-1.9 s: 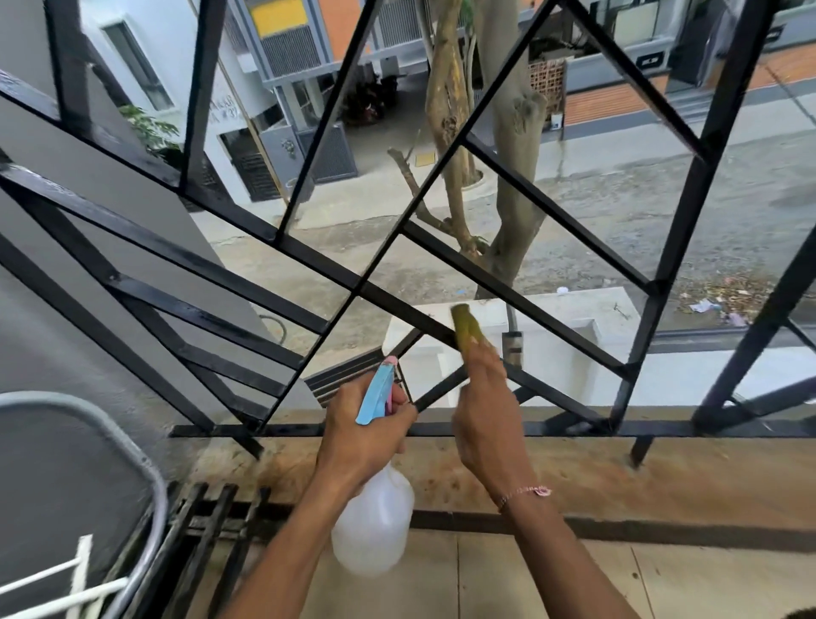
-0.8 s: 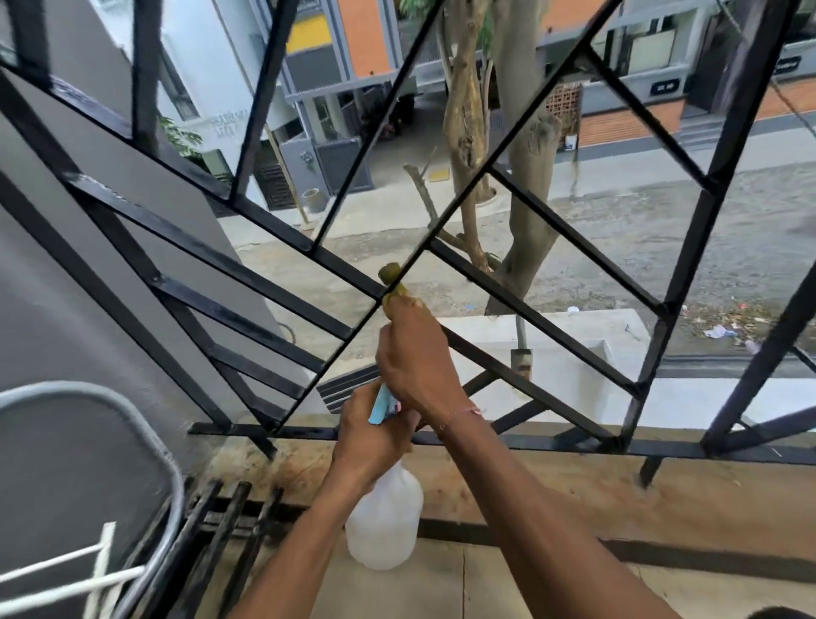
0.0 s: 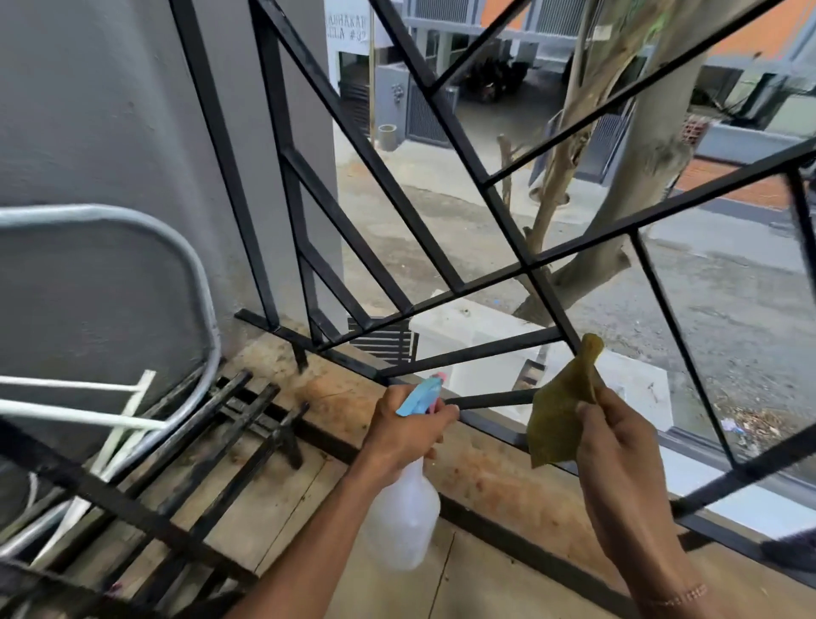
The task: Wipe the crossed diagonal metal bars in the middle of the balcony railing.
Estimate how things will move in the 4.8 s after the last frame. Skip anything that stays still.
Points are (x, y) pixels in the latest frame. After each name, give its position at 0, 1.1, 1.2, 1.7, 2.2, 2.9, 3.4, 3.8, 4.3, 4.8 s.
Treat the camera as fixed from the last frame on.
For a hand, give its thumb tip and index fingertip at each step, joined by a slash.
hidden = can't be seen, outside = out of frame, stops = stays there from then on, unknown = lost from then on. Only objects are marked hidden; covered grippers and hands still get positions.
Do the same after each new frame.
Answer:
translucent spray bottle with blue nozzle: (405, 491) (367, 473) (358, 469) (341, 455) (317, 460) (360, 460) (387, 463) (360, 465) (345, 483) (356, 473)
olive-yellow cleaning cloth: (564, 406) (465, 356) (454, 358) (401, 365) (361, 361) (441, 353) (540, 340) (424, 361) (448, 396) (445, 407)
left hand: (454, 403)/(438, 402) (405, 397)/(383, 377) (392, 397)/(372, 374) (367, 379)/(352, 369) (339, 385)/(325, 374) (391, 384)/(378, 374) (420, 400)/(411, 389) (385, 406)/(373, 386) (374, 422)/(364, 402) (385, 410)/(372, 393)
right hand: (584, 398)/(555, 382) (429, 378)/(437, 347) (417, 382)/(423, 349) (372, 393)/(375, 359) (325, 392)/(321, 354) (413, 384)/(423, 376) (487, 363)/(504, 322) (391, 391)/(387, 353) (428, 430)/(427, 398) (469, 398)/(456, 401)

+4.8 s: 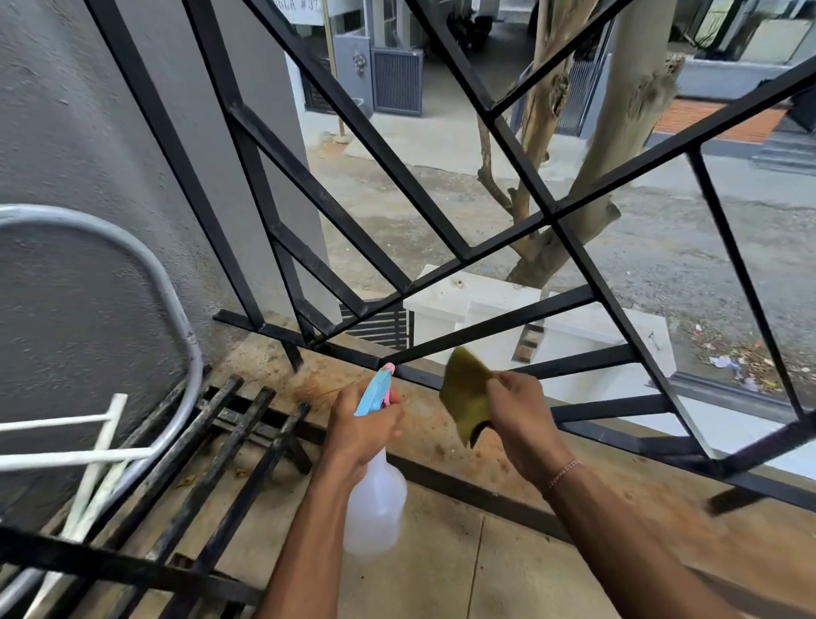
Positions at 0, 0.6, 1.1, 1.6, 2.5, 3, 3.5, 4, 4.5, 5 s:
translucent spray bottle with blue nozzle: (375, 480) (371, 477) (420, 502) (442, 511) (437, 507) (436, 510) (427, 498) (478, 522) (501, 521) (520, 528)
olive-yellow cleaning cloth: (465, 393) (425, 371) (522, 374) (610, 366) (507, 411) (629, 418) (499, 398) (639, 391) (626, 414) (639, 438)
left hand: (397, 405)/(380, 387) (398, 407)/(378, 388) (455, 427)/(440, 412) (487, 437)/(466, 413) (475, 432)/(451, 413) (479, 439)/(461, 419) (461, 421)/(447, 411) (527, 459)/(514, 444) (555, 458)/(535, 439) (578, 472)/(571, 465)
right hand: (491, 380)/(477, 386) (406, 401)/(396, 359) (495, 408)/(493, 361) (550, 399)/(560, 348) (504, 456)/(480, 422) (577, 431)/(603, 391) (489, 424)/(470, 379) (622, 430)/(630, 385) (631, 484)/(610, 430) (608, 487)/(629, 438)

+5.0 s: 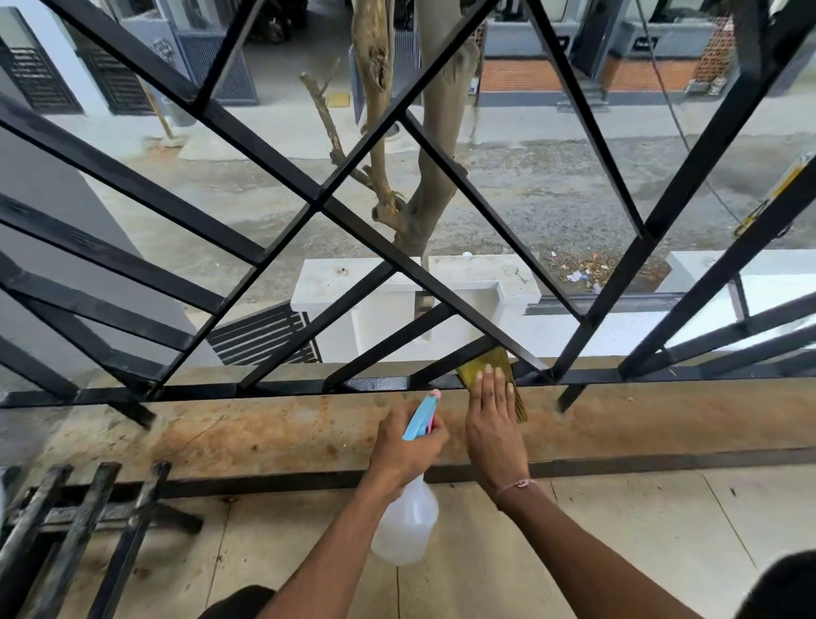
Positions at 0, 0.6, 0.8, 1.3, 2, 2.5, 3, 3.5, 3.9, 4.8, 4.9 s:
translucent spray bottle with blue nozzle: (408, 498) (404, 494) (416, 498) (437, 488) (453, 491) (452, 488) (466, 485) (453, 478) (418, 464) (313, 404) (319, 386)
olive-yellow cleaning cloth: (492, 375) (472, 374) (517, 371) (507, 384) (545, 437) (537, 386) (546, 368) (535, 384) (485, 373) (426, 202) (461, 152)
left hand: (445, 426)/(440, 423) (440, 424)/(430, 413) (457, 428)/(446, 417) (477, 423)/(469, 414) (494, 424)/(484, 412) (488, 421)/(485, 414) (505, 419)/(501, 415) (490, 411)/(488, 404) (447, 382)/(439, 375) (353, 250)/(340, 233) (353, 217)/(339, 206)
right hand: (479, 427)/(485, 378) (490, 406)/(469, 363) (513, 404)/(506, 363) (498, 423)/(512, 386) (557, 428)/(553, 425) (522, 396)/(520, 386) (532, 403)/(536, 385) (528, 402)/(511, 388) (515, 373)/(495, 357) (433, 134)/(406, 190) (457, 82)/(424, 149)

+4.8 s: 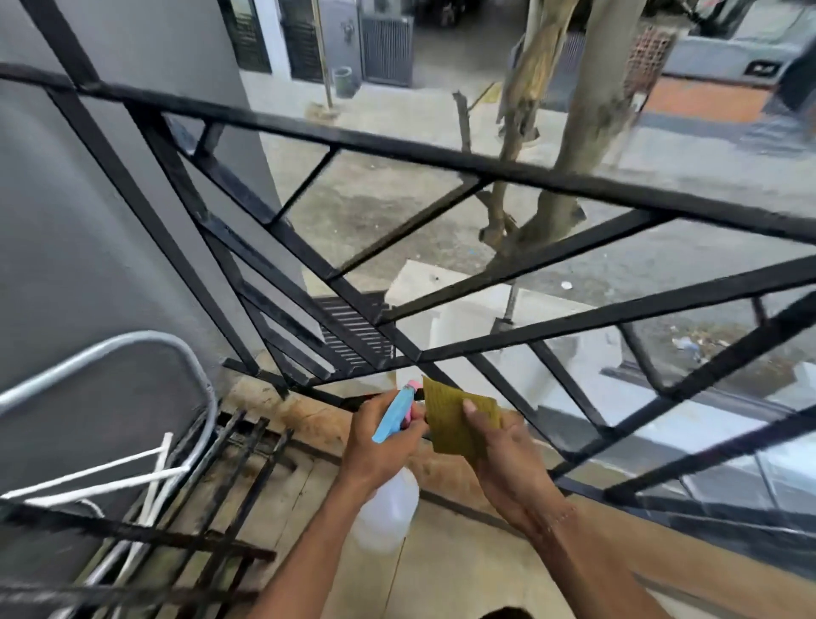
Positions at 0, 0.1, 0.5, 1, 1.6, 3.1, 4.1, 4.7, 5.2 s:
translucent spray bottle with blue nozzle: (388, 488) (392, 489) (399, 533) (435, 524) (493, 487) (390, 428) (364, 429) (297, 407) (313, 423)
olive-yellow cleaning cloth: (458, 420) (472, 418) (551, 430) (596, 412) (768, 309) (532, 322) (482, 353) (383, 324) (452, 387)
left hand: (423, 418)/(420, 411) (426, 414)/(421, 411) (434, 429)/(426, 426) (490, 422)/(476, 423) (562, 389)/(547, 390) (445, 366)/(443, 359) (422, 367)/(420, 359) (348, 348)/(344, 342) (410, 351)/(396, 353)
right hand: (467, 399)/(455, 400) (476, 397)/(464, 398) (562, 413)/(549, 395) (611, 395)/(596, 386) (739, 370)/(761, 314) (509, 354)/(504, 295) (435, 362)/(460, 320) (394, 331)/(378, 319) (476, 383)/(459, 359)

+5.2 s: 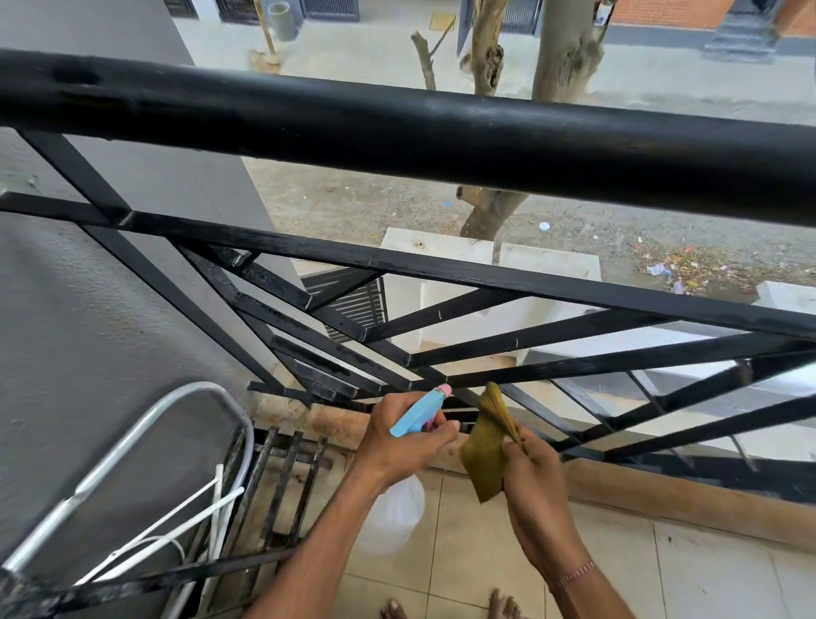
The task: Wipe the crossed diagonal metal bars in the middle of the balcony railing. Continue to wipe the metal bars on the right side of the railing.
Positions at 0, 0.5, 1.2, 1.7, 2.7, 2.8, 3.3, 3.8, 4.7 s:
translucent spray bottle with blue nozzle: (394, 494) (439, 485) (419, 474) (362, 466) (405, 462) (389, 461) (357, 469) (354, 469) (306, 472)
olive-yellow cleaning cloth: (490, 440) (534, 436) (560, 338) (431, 358) (543, 340) (473, 367) (511, 388) (471, 303) (399, 320)
left hand: (455, 420)/(445, 424) (499, 415)/(489, 416) (467, 409)/(462, 410) (398, 395)/(395, 397) (440, 389)/(439, 386) (423, 384)/(422, 380) (405, 375)/(392, 390) (411, 386)/(400, 391) (345, 394)/(343, 397)
right hand: (509, 437)/(491, 414) (556, 433)/(546, 405) (503, 359)/(532, 313) (388, 379)/(400, 338) (526, 395)/(521, 328) (479, 414)/(468, 361) (535, 375)/(506, 357) (449, 387)/(459, 311) (368, 357)/(374, 303)

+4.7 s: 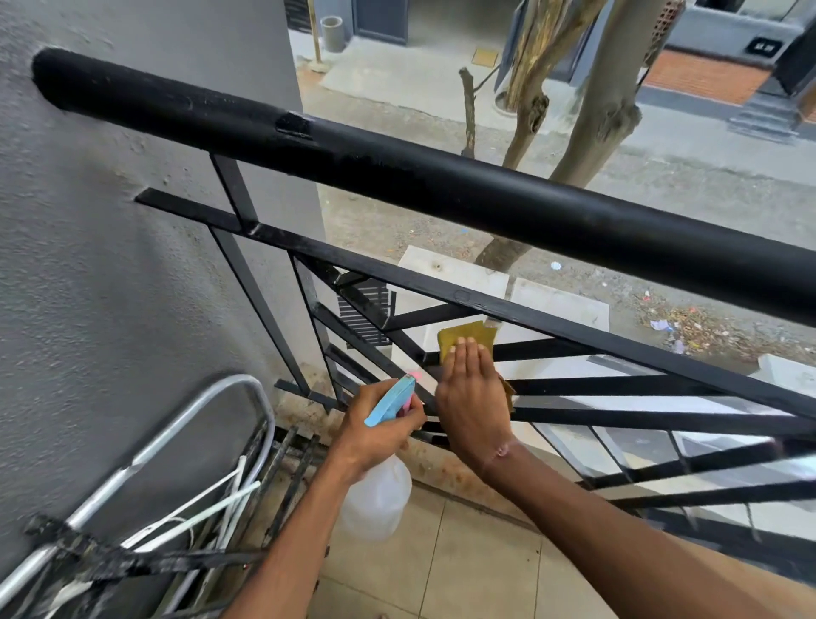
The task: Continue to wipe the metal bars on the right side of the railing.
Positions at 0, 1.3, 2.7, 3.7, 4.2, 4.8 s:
translucent spray bottle with blue nozzle: (379, 477) (307, 463) (386, 454) (325, 453) (305, 438) (517, 489)
olive-yellow cleaning cloth: (472, 351) (422, 334) (483, 371) (392, 271) (309, 249) (633, 349)
left hand: (419, 411)/(418, 413) (342, 391)/(334, 394) (439, 373)/(438, 364) (367, 358)/(360, 352) (341, 345)/(340, 339) (561, 409)/(571, 413)
right hand: (438, 380)/(451, 332) (369, 332)/(387, 308) (533, 389)/(503, 361) (353, 295)/(357, 242) (308, 293)/(281, 245) (638, 394)/(606, 326)

